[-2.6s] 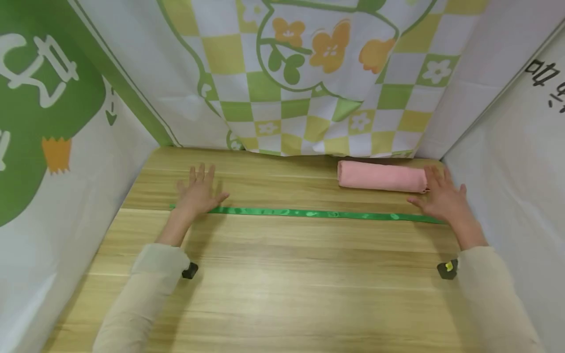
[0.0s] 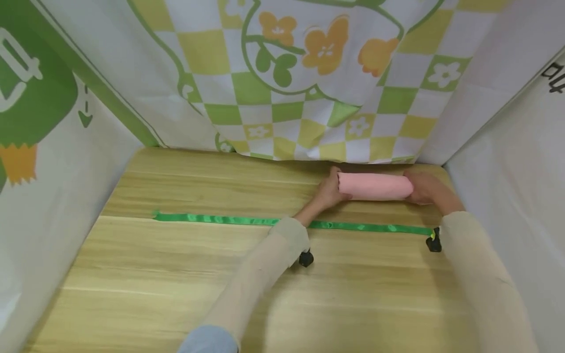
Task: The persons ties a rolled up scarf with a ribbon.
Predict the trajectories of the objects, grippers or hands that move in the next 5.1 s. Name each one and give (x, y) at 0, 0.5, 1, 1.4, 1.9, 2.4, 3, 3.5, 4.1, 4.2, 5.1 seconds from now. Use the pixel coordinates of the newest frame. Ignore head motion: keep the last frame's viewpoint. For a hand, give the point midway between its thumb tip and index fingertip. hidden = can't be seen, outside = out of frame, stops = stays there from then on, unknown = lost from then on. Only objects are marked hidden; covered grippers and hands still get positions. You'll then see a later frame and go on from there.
rolled pink scarf: (377, 186) (378, 181) (375, 172) (366, 165) (333, 159) (303, 164) (290, 170) (292, 193) (299, 212) (299, 214) (309, 217)
left hand: (337, 184) (337, 184) (330, 167) (318, 157) (289, 140) (273, 123) (271, 114) (288, 142) (296, 168) (295, 171) (301, 175)
right hand: (393, 191) (399, 186) (396, 185) (385, 189) (347, 193) (311, 201) (286, 240) (270, 260) (276, 270) (276, 270) (290, 269)

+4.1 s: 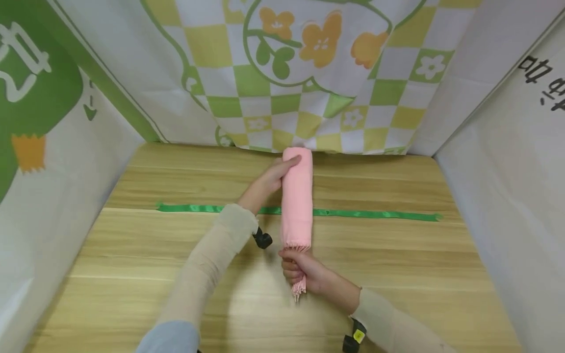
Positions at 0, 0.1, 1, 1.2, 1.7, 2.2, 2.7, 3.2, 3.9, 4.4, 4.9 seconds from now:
rolled pink scarf: (298, 201) (298, 203) (307, 206) (310, 206) stops
green satin ribbon: (317, 212) (317, 212) (317, 212) (317, 212) (317, 212) (317, 212) (317, 212) (290, 211) (290, 209) (291, 205) (289, 201)
left hand: (294, 160) (293, 163) (299, 167) (299, 166) (292, 171) (269, 201) (268, 211) (265, 214) (266, 197) (273, 207) (284, 199)
right hand: (277, 254) (277, 254) (290, 253) (293, 252) (293, 262) (316, 269) (328, 215) (325, 210) (332, 199) (322, 204) (319, 197)

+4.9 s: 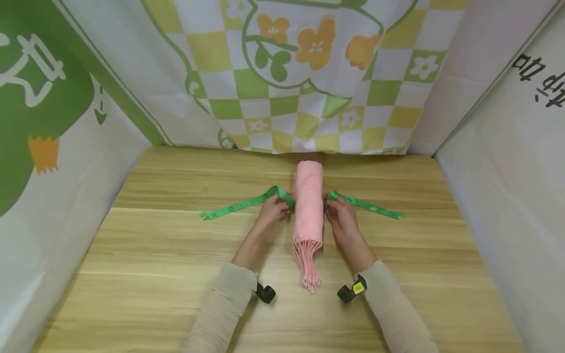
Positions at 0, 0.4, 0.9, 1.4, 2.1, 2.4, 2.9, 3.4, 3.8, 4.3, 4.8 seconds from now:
green satin ribbon: (288, 199) (292, 194) (296, 185) (304, 180) (316, 186) (315, 184) (315, 187) (314, 188) (313, 189) (312, 196) (312, 196)
left hand: (284, 198) (285, 192) (290, 185) (298, 180) (303, 182) (306, 186) (304, 186) (304, 185) (302, 185) (295, 185) (277, 181)
right hand: (318, 196) (321, 190) (320, 185) (316, 182) (309, 181) (307, 181) (311, 181) (309, 185) (314, 183) (311, 183) (317, 187)

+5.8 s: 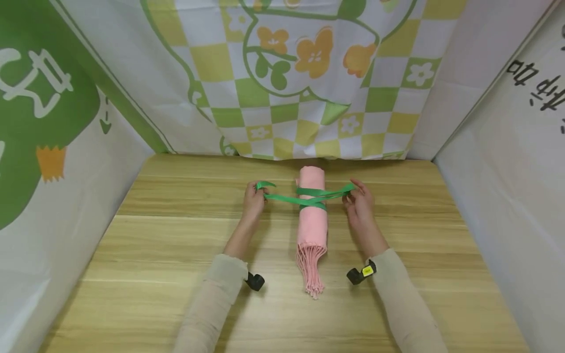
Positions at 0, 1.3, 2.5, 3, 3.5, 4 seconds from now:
left hand: (256, 185) (242, 190) (234, 200) (227, 199) (282, 220) (290, 214)
right hand: (340, 183) (374, 196) (376, 199) (402, 203) (370, 204) (347, 204)

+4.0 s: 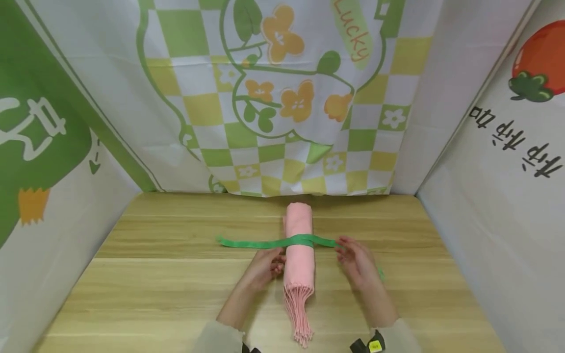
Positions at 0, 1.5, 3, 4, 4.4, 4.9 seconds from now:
green satin ribbon: (300, 239) (299, 238) (303, 240) (302, 242) (301, 243) (300, 225)
left hand: (278, 247) (269, 231) (279, 223) (286, 220) (288, 222) (293, 224)
right hand: (334, 236) (320, 226) (321, 220) (310, 215) (303, 214) (287, 214)

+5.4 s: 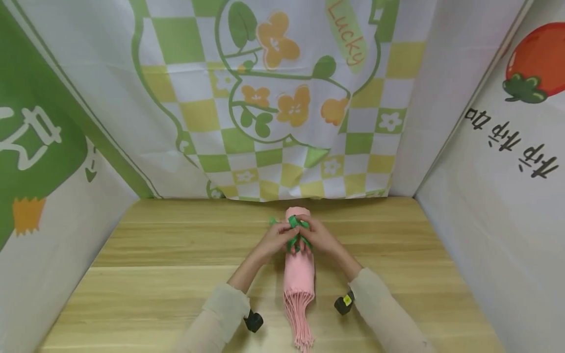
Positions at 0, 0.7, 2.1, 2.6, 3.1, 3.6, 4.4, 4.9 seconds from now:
right hand: (285, 222) (292, 230) (301, 219) (298, 228) (294, 233) (295, 229) (294, 222) (301, 219)

